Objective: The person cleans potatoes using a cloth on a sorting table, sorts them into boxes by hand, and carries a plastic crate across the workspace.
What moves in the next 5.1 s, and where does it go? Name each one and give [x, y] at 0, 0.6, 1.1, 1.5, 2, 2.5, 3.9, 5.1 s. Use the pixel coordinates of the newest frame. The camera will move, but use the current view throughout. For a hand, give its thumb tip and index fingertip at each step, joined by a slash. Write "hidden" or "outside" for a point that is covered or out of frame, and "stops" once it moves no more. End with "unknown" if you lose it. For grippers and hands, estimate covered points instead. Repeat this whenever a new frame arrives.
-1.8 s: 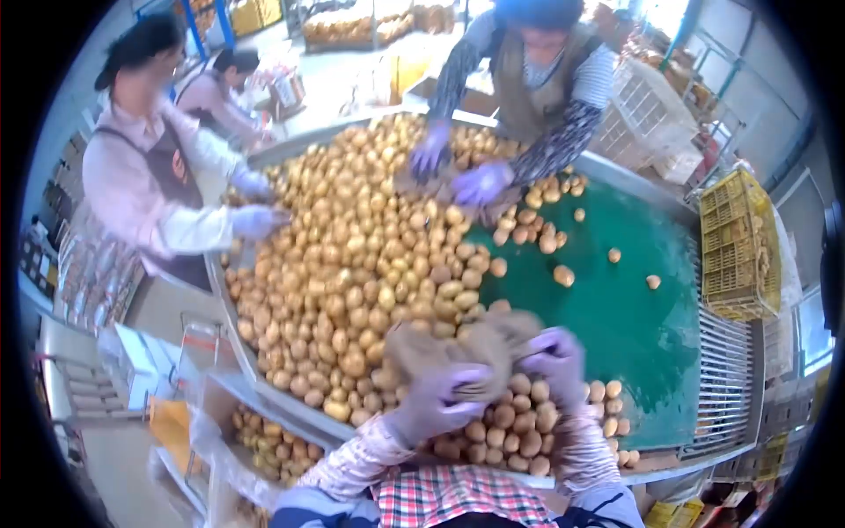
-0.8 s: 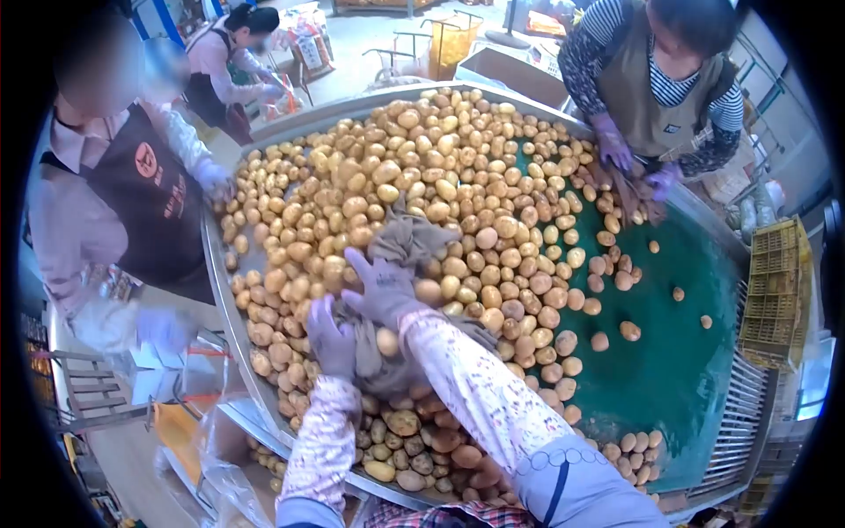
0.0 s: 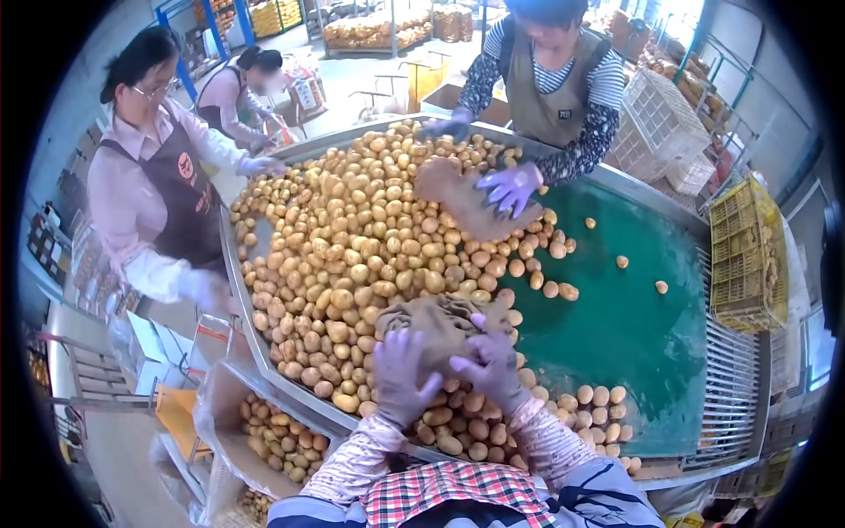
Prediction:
grey-brown cloth: [438, 330] [413, 236] [457, 331] [623, 386] [603, 393] [421, 323] [544, 418] [405, 327]
left hand: [433, 378]/[414, 335] [398, 284]/[376, 235] [418, 350]/[416, 325] [587, 400]/[595, 395] [528, 402]/[530, 392] [355, 334]/[343, 334] [475, 449]/[483, 440] [338, 339]/[322, 327]
right hand: [446, 370]/[462, 343] [410, 290]/[406, 241] [491, 356]/[496, 333] [683, 390]/[692, 378] [590, 394]/[608, 386] [434, 317]/[461, 307] [574, 427]/[596, 417] [438, 330]/[449, 305]

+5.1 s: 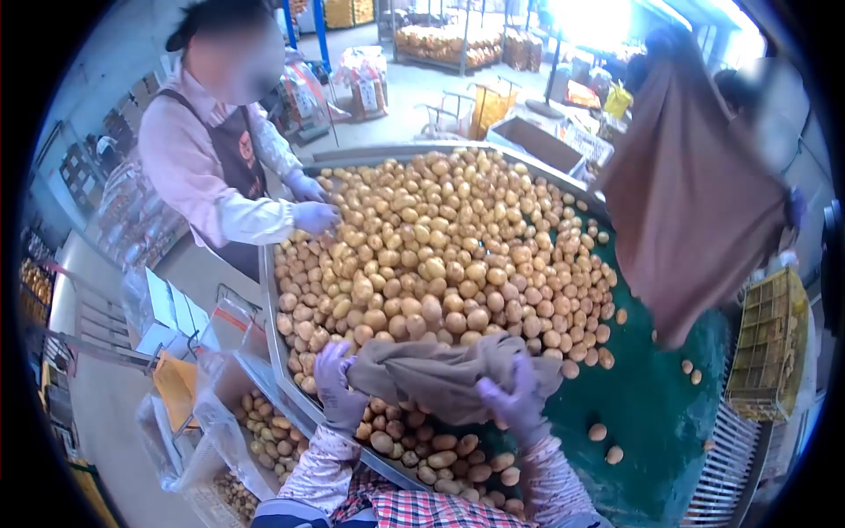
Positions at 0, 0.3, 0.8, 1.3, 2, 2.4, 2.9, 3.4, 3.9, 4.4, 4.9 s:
grey-brown cloth: [442, 376] [406, 380] [451, 398] [552, 451] [433, 393] [457, 311] [471, 271] stops
left hand: [368, 372]/[354, 358] [332, 384]/[315, 341] [409, 402]/[410, 390] [520, 478]/[539, 451] [382, 364]/[392, 345] [407, 328]/[390, 287] [449, 418]/[456, 398] [430, 366]/[437, 347] [439, 350]/[442, 339] [419, 414]/[420, 397] [449, 454]/[454, 417]
right hand: [476, 387]/[492, 363] [445, 396]/[465, 342] [455, 425]/[471, 401] [613, 471]/[643, 447] [457, 409]/[464, 379] [534, 298]/[546, 281] [509, 410]/[551, 392] [469, 381]/[495, 351] [526, 330]/[530, 316] [489, 358]/[510, 339] [440, 426]/[444, 399]

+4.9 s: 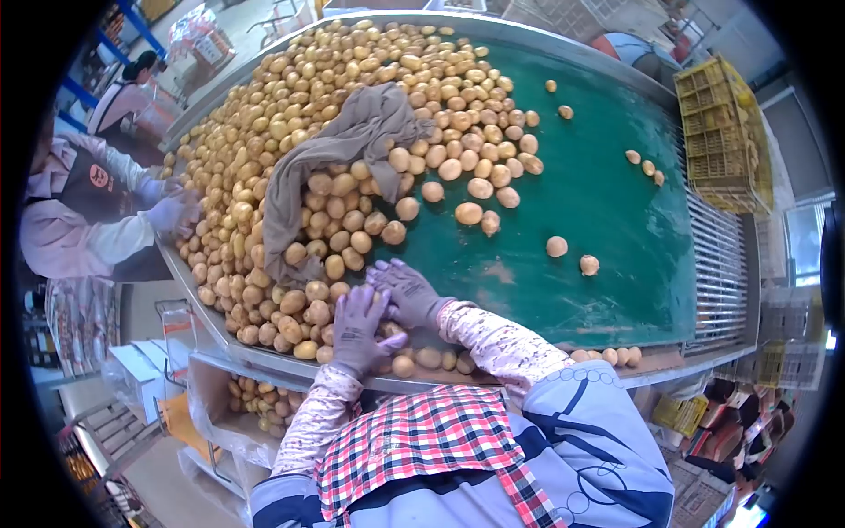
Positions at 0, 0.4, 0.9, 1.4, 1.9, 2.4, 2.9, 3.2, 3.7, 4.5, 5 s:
grey-brown cloth: [346, 143] [346, 143] [346, 143] [346, 143] [346, 143] [346, 143] [346, 143] [330, 159] [338, 136] [311, 161] [346, 200]
left hand: [399, 333]/[382, 292] [394, 329]/[385, 315] [391, 329]/[377, 301] [388, 330]/[376, 316] [411, 332]/[402, 300] [426, 364]/[414, 338] [306, 286]/[269, 251] [308, 213]/[277, 175] [286, 151]/[264, 132] [243, 215]/[229, 189] [326, 223]/[289, 179]
right hand: [381, 308]/[370, 277] [449, 319]/[431, 278] [380, 306]/[376, 299] [562, 305]/[559, 299] [682, 348]/[695, 338] [567, 305]/[597, 271] [381, 233]/[390, 206] [323, 150]/[332, 104] [330, 130]/[332, 89] [333, 110]/[340, 100] [321, 199]/[316, 150]

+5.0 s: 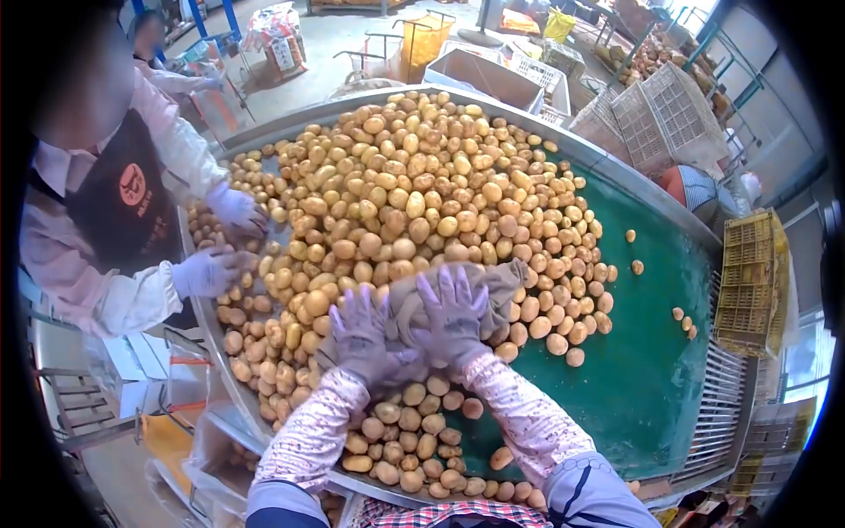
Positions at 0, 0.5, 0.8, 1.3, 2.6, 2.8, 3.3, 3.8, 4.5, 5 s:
grey-brown cloth: [420, 314] [435, 296] [448, 385] [417, 332] [485, 279] [488, 252] [441, 368] [445, 261] [481, 327] [530, 331]
left hand: [412, 353]/[379, 291] [424, 353]/[404, 317] [393, 436]/[385, 411] [408, 350]/[382, 297] [481, 313]/[476, 263] [490, 300]/[480, 257] [421, 425]/[424, 412] [365, 191]/[340, 176] [371, 333]/[372, 308] [474, 415]/[485, 384]
right hand: [413, 328]/[421, 273] [435, 315]/[441, 283] [491, 424]/[496, 390] [408, 352]/[420, 311] [506, 290]/[536, 256] [510, 267]/[542, 232] [484, 383]/[482, 365] [410, 214]/[425, 179] [493, 375]/[492, 349] [602, 314]/[624, 301]

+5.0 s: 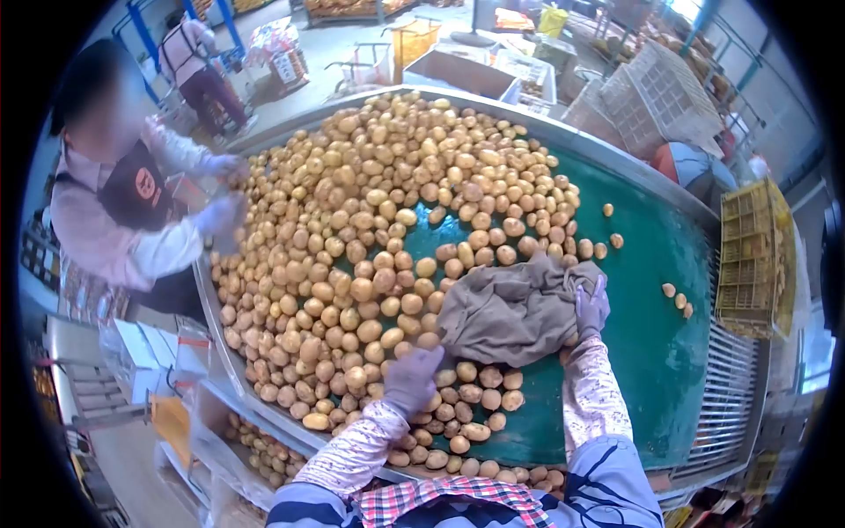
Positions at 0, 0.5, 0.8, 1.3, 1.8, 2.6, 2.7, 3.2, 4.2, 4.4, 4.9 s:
grey-brown cloth: [512, 312] [423, 317] [459, 349] [424, 328] [502, 317] [490, 372] [471, 387] [456, 377] [379, 358] stops
small yellow potato: hidden hidden hidden hidden hidden [423, 446] [397, 453] [336, 453] outside [441, 523] [297, 515]
left hand: [430, 380]/[439, 349] [350, 376]/[349, 345] [337, 410]/[333, 375] [334, 343]/[334, 308] [393, 448]/[411, 422] [397, 435]/[425, 425] [366, 447]/[396, 430] [294, 452]/[328, 432] outside/[499, 525] [441, 516]/[454, 512] [290, 517]/[294, 515]
right hand: [576, 289]/[600, 274] [434, 321]/[437, 286] [467, 401]/[478, 364] [435, 359]/[446, 332] [524, 389]/[534, 374] [524, 462]/[519, 432] [542, 472]/[528, 441] outside outside [515, 506]/[524, 490] [509, 478]/[512, 473]

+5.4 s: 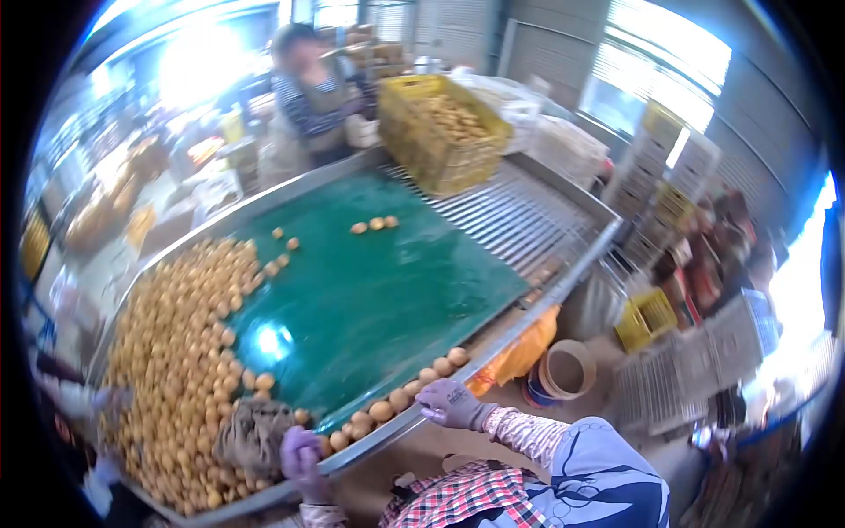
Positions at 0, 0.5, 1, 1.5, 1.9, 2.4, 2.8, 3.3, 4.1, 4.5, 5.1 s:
yellow plastic crate of potatoes: [442, 132] [442, 132] [442, 132] [400, 136] [413, 135] [410, 130] [421, 129] [449, 125] [470, 109] [474, 99] [452, 97]
left hand: [305, 454]/[304, 442] [457, 388]/[455, 369] [456, 365]/[448, 366] [365, 370]/[361, 375] [384, 323]/[371, 308] [387, 319]/[373, 303] [386, 320]/[372, 303] [441, 184]/[440, 161] [456, 164]/[454, 160] [449, 155]/[449, 156] [430, 190]/[438, 185]
right hand: [425, 410]/[423, 402] [510, 331]/[508, 326] [408, 309]/[410, 306] [450, 164]/[451, 159] [461, 166]/[463, 165] [455, 167]/[456, 164] [453, 165]/[454, 165] [463, 167]/[463, 163] [467, 161]/[465, 159] [465, 154]/[458, 155] [488, 138]/[479, 121]

